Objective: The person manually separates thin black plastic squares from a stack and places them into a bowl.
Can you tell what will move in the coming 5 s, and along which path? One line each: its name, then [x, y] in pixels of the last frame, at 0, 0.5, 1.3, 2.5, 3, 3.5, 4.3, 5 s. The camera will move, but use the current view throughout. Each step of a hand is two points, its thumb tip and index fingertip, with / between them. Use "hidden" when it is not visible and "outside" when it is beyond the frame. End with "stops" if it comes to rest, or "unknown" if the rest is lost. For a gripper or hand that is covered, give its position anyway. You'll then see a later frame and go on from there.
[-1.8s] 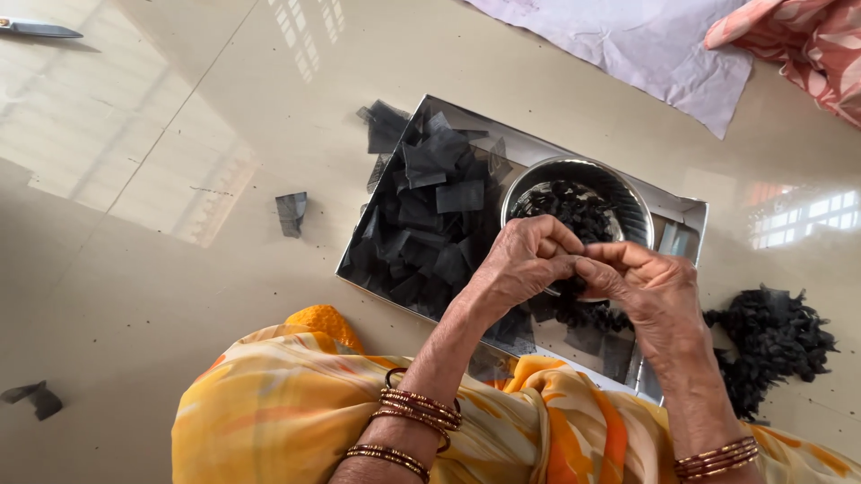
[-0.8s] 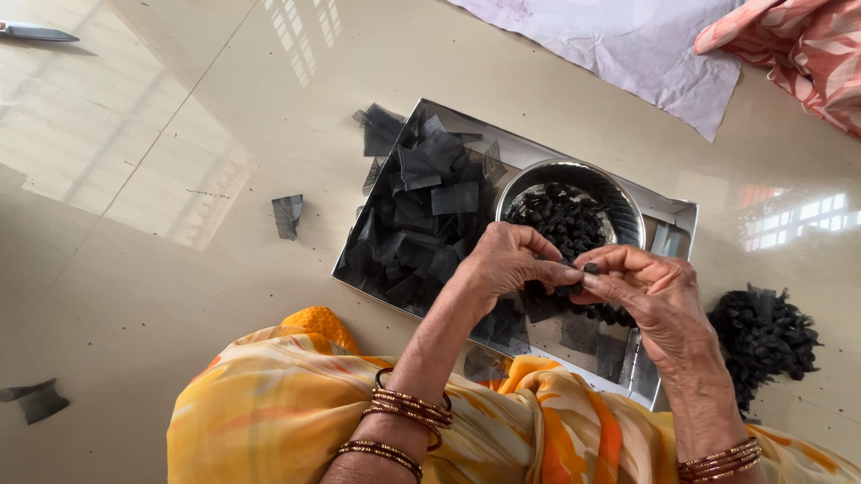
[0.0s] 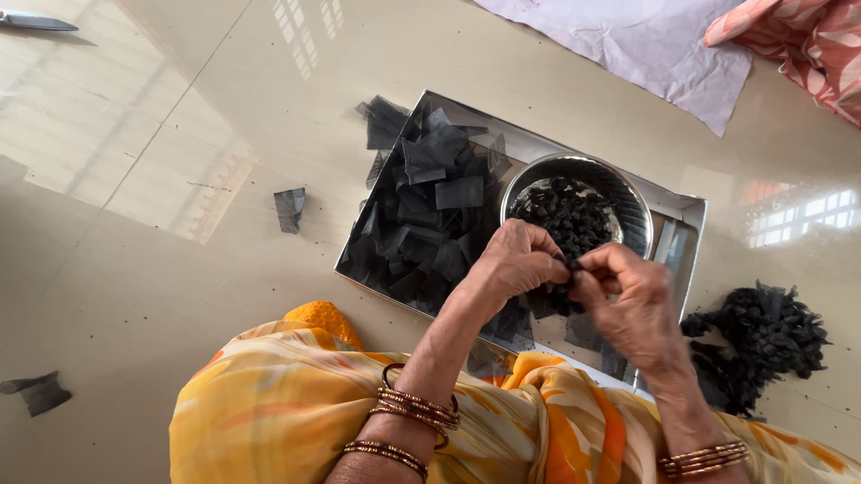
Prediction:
left hand: [563, 276]/[559, 267] [569, 270]/[567, 260] [568, 254]/[557, 261] [567, 258]/[561, 253] [572, 265]/[564, 238] [573, 254]/[572, 244] [554, 267]/[546, 238] [576, 269]/[559, 251]
right hand: [578, 274]/[577, 264] [581, 269]/[578, 263] [572, 261]/[568, 254] [594, 250]/[597, 230] [572, 269]/[566, 261] [584, 251]/[573, 255] [569, 265]/[567, 250] [577, 253]/[571, 259]

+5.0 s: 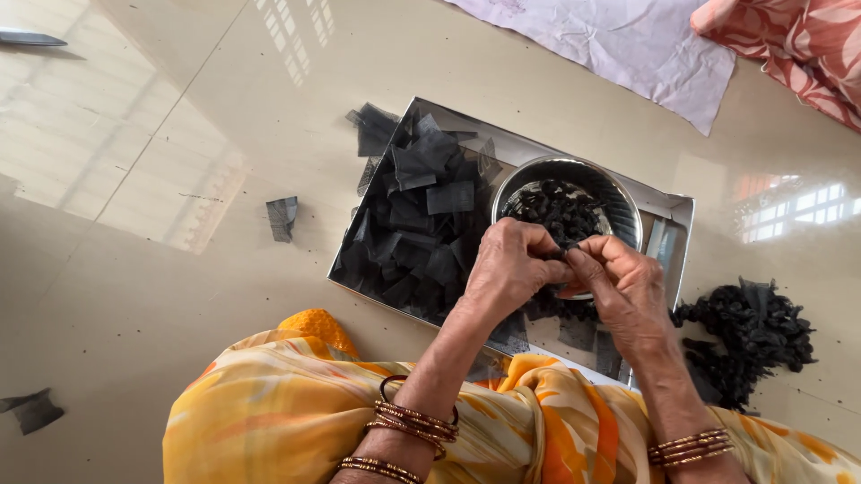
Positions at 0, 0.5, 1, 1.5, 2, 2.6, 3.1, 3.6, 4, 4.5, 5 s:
black knotted strand: [557, 301] [552, 295] [552, 294] [549, 297] [557, 300] [559, 300] [580, 298] [548, 302] stops
left hand: [570, 273]/[553, 255] [560, 258]/[559, 264] [553, 244]/[548, 247] [578, 262]/[556, 257] [568, 258]/[559, 265] [566, 264]/[559, 267] [568, 257]/[561, 257] [530, 254]/[524, 243] [570, 253]/[562, 240] [580, 259]/[564, 253] [560, 267]/[548, 263]
right hand: [570, 256]/[565, 262] [576, 251]/[566, 264] [583, 246]/[594, 225] [571, 274]/[563, 266] [574, 264]/[572, 267] [573, 265]/[572, 269] [579, 260]/[582, 267] [598, 260]/[597, 263] [579, 259]/[580, 238] [572, 269]/[566, 263] [565, 271]/[570, 267]

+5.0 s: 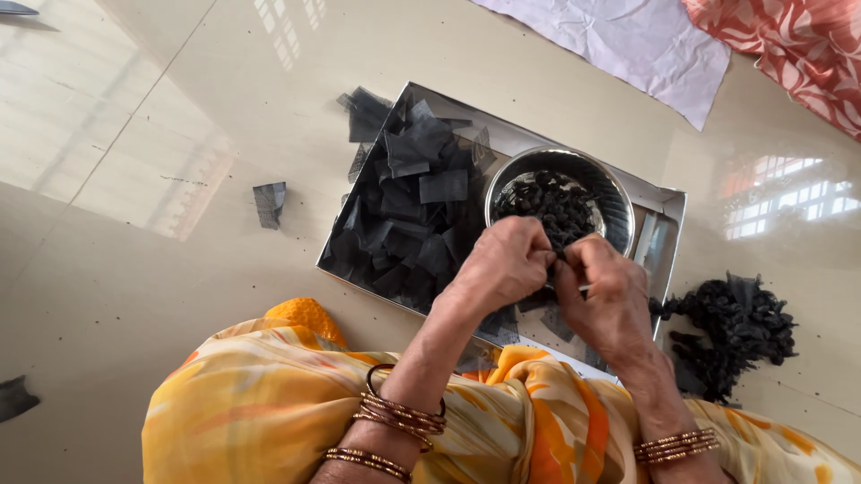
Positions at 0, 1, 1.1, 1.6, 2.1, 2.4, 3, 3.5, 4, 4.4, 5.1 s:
black knotted strand: [546, 293] [554, 290] [550, 287] [556, 290] [550, 292] [554, 301] [557, 281] [549, 293] [562, 299] [548, 293] [546, 294]
left hand: [555, 261]/[542, 257] [565, 248]/[551, 252] [570, 247]/[558, 255] [570, 244]/[555, 252] [570, 254]/[564, 256] [563, 270]/[552, 268] [555, 250]/[551, 243] [567, 259]/[556, 249] [563, 275]/[561, 277] [555, 262]/[551, 267] [559, 251]/[555, 260]
right hand: [560, 265]/[565, 261] [574, 261]/[572, 248] [578, 256]/[573, 243] [582, 259]/[582, 245] [578, 259]/[573, 255] [572, 263]/[562, 267] [586, 252]/[594, 223] [564, 268]/[565, 265] [564, 273]/[567, 271] [565, 266]/[562, 263] [572, 257]/[566, 260]

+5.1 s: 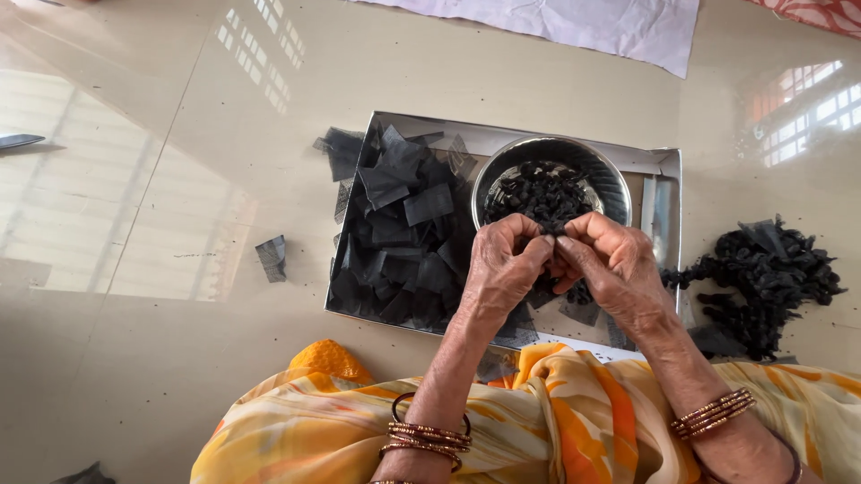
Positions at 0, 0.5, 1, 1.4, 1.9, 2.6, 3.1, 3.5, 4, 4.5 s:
black knotted strand: [546, 285] [566, 269] [562, 268] [555, 281] [544, 291] [547, 293] [543, 290] [546, 293] [541, 291] [549, 293]
left hand: [549, 239]/[547, 248] [553, 241]/[546, 238] [537, 230]/[530, 232] [549, 258]/[530, 224] [543, 244]/[532, 245] [544, 265]/[547, 260] [520, 254]/[503, 237] [538, 244]/[527, 233] [550, 243]/[530, 224] [544, 246]/[538, 250]
right hand: [564, 242]/[559, 246] [568, 249]/[572, 249] [581, 227]/[575, 213] [554, 244]/[554, 249] [549, 258]/[545, 253] [557, 260]/[553, 262] [574, 268]/[567, 275] [546, 257]/[540, 241] stops

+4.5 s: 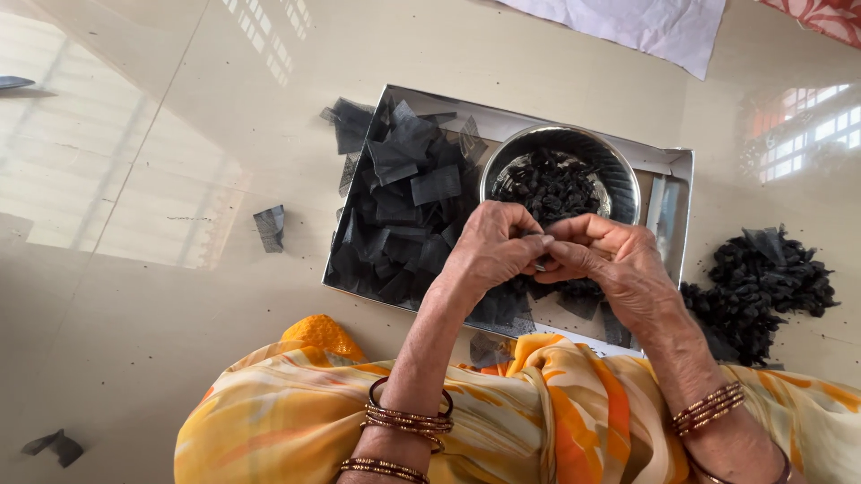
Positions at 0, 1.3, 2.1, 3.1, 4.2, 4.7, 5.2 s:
black knotted strand: [552, 286] [548, 284] [559, 290] [552, 282] [553, 282] [559, 267] [535, 272]
left hand: [549, 239]/[543, 243] [513, 237]/[502, 236] [549, 262]/[536, 216] [553, 259]/[543, 247] [544, 241]/[543, 245] [544, 237]/[537, 237] [532, 230]/[527, 228]
right hand: [556, 245]/[545, 237] [598, 246]/[585, 241] [550, 256]/[548, 255] [569, 246]/[562, 229] [560, 235]/[548, 236] [557, 241]/[555, 238] [541, 242]/[541, 213]

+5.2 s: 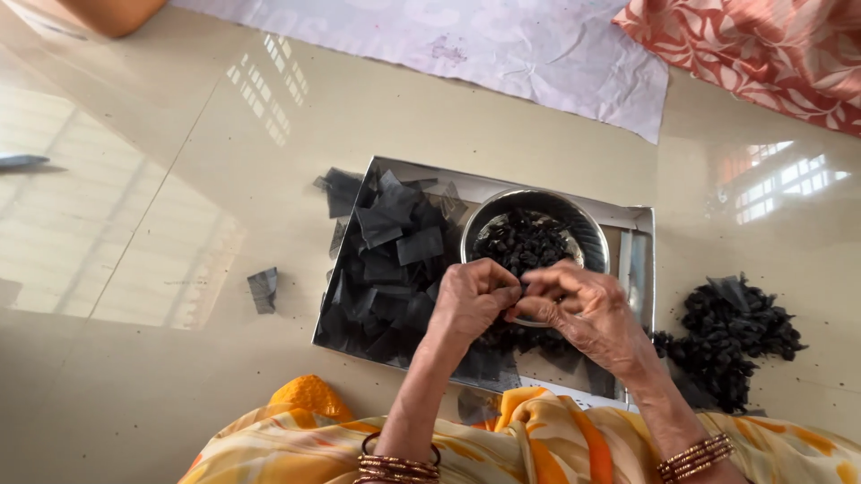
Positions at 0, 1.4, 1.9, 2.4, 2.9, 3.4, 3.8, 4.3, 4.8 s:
black knotted strand: [525, 333] [537, 335] [535, 334] [548, 323] [553, 338] [542, 343] [542, 339] stops
left hand: [520, 292]/[515, 290] [538, 307]/[531, 307] [545, 298]/[539, 303] [535, 294]/[530, 292] [527, 299]/[521, 293] [543, 296]/[534, 303] [543, 299]/[535, 300] [535, 302]/[529, 307] [531, 306]/[527, 308]
right hand: [527, 305]/[526, 277] [543, 296]/[541, 304] [556, 293]/[551, 308] [550, 300]/[549, 306] [562, 301]/[558, 309] [542, 305]/[542, 296] [551, 301]/[543, 298] [542, 303]/[534, 287] [535, 314]/[537, 312]

